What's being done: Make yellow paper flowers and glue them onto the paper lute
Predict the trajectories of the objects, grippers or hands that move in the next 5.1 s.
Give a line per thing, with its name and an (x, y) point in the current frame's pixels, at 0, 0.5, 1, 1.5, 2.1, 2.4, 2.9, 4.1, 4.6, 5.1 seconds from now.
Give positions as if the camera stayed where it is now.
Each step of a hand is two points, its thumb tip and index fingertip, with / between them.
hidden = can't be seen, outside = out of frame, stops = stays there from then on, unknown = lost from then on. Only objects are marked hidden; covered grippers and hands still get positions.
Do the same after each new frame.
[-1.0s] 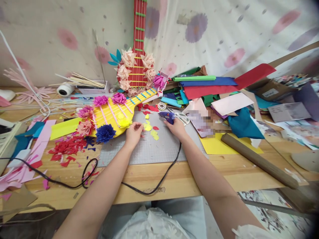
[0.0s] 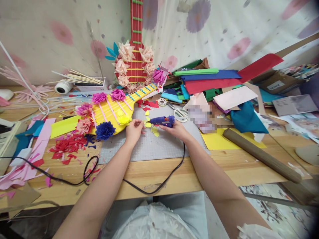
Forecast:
blue hot glue gun: (164, 121) (165, 120) (164, 120) (168, 112) stops
small yellow paper petal: (148, 125) (148, 124) (148, 124) (148, 124) (149, 123) (150, 121) (149, 117) (126, 125) (125, 122) (126, 122)
left hand: (144, 122)/(142, 122) (145, 122)/(143, 123) (146, 123)/(144, 123) (145, 123)/(145, 122) (149, 122)/(146, 123) (150, 122)/(146, 122) (150, 120)/(146, 118) (126, 121)/(128, 102) (123, 122)/(128, 104) (123, 125)/(129, 105)
right hand: (160, 127)/(160, 124) (160, 126)/(159, 123) (160, 125)/(160, 123) (164, 115)/(168, 118) (164, 122)/(172, 126) (150, 121)/(152, 121) (150, 115)/(153, 116) (126, 127)/(133, 121) (126, 124)/(133, 119) (127, 123)/(133, 118)

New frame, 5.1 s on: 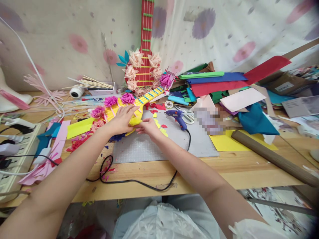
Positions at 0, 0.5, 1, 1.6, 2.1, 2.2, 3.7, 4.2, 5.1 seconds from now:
left hand: (134, 126)/(139, 108) (131, 125)/(141, 108) (140, 108)/(147, 95) (155, 128)/(156, 121) (155, 128)/(154, 120) (156, 127)/(155, 120) (157, 125)/(157, 119) (156, 119)/(151, 118) (156, 118)/(153, 118)
right hand: (137, 125)/(143, 120) (140, 124)/(146, 118) (165, 122)/(164, 122) (159, 127)/(157, 123) (160, 127)/(158, 124) (160, 127)/(159, 124) (162, 125)/(159, 119) (180, 124)/(186, 125) (176, 125)/(179, 127)

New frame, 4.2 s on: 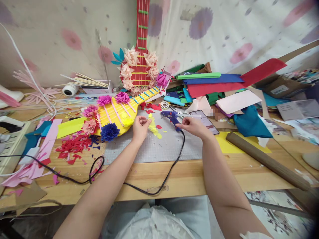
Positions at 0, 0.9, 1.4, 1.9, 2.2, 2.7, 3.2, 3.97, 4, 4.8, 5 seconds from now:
small yellow paper petal: (151, 120) (153, 121) (153, 121) (153, 122) (153, 121) (153, 121) (155, 124) (155, 125) (155, 125) (158, 123) (156, 121)
left hand: (150, 120)/(145, 119) (151, 119)/(148, 119) (151, 119)/(148, 119) (152, 120)/(149, 120) (152, 120)/(149, 120) (152, 120)/(149, 120) (153, 122)/(149, 121) (154, 123)/(149, 122) (154, 123)/(150, 122) (158, 122)/(154, 119) (156, 121)/(153, 115)
right hand: (175, 125)/(181, 126) (170, 126)/(173, 128) (169, 127)/(173, 128) (169, 126)/(173, 128) (169, 126)/(173, 128) (169, 127)/(172, 129) (171, 125)/(176, 128) (171, 125)/(175, 128) (171, 125)/(175, 128) (171, 117)/(173, 120) (169, 119)/(174, 120)

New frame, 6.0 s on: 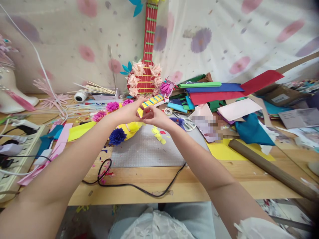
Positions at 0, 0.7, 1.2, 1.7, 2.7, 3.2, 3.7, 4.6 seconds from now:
small yellow paper petal: (140, 113) (140, 115) (144, 113) (140, 116) (133, 119) (131, 120) stops
left hand: (144, 122)/(150, 101) (133, 115)/(134, 106) (139, 120)/(140, 121) (133, 125)/(137, 121) (130, 119)/(130, 110) (129, 124)/(129, 115) (129, 125)/(129, 118) (131, 114)/(129, 117)
right hand: (143, 122)/(144, 114) (144, 118)/(145, 112) (147, 119)/(147, 116) (143, 117)/(141, 116) (135, 117)/(133, 116) (135, 121)/(132, 119) (136, 122)/(132, 121) (127, 110)/(129, 120)

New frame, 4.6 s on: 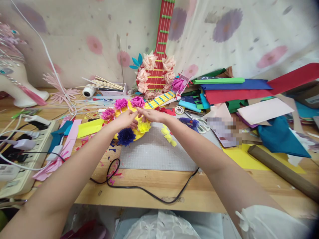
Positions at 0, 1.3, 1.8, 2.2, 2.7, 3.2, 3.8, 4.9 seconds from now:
small yellow paper petal: hidden hidden hidden hidden (165, 122) (165, 127) (165, 130) (168, 131)
left hand: (140, 113)/(138, 116) (144, 115)/(142, 118) (142, 101)/(140, 102) (164, 131)/(168, 125) (158, 135)/(161, 126) (159, 136)/(163, 126) (159, 136)/(163, 127) (168, 134)/(166, 130)
right hand: (136, 109)/(138, 118) (163, 114)/(160, 123) (170, 127)/(169, 127) (172, 130)/(169, 127) (167, 127)/(165, 121) (171, 130)/(168, 125) (170, 132)/(165, 127) (176, 135)/(174, 129)

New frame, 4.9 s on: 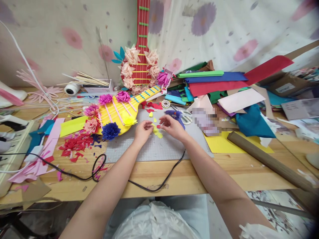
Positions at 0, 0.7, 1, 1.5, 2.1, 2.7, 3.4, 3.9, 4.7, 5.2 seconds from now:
blue hot glue gun: (175, 116) (176, 115) (171, 122) (170, 123) (170, 123) (169, 123) (172, 115) stops
small yellow paper petal: (154, 124) (152, 125) (152, 126) (153, 126) (154, 126) (152, 125) (153, 125) (154, 122) (143, 128) (125, 130)
left hand: (154, 127)/(153, 123) (152, 126)/(149, 124) (151, 125)/(147, 123) (151, 125)/(147, 123) (152, 126)/(148, 123) (151, 125)/(148, 123) (152, 124)/(147, 123) (153, 119)/(146, 119) (119, 107)/(112, 98) (115, 125)/(116, 108)
right hand: (160, 127)/(160, 122) (172, 118)/(174, 119) (168, 126)/(171, 129) (167, 128)/(170, 130) (167, 127)/(169, 128) (167, 128)/(169, 129) (167, 117)/(171, 120) (162, 129)/(168, 129) (141, 125)/(146, 126) (126, 129)/(135, 126)

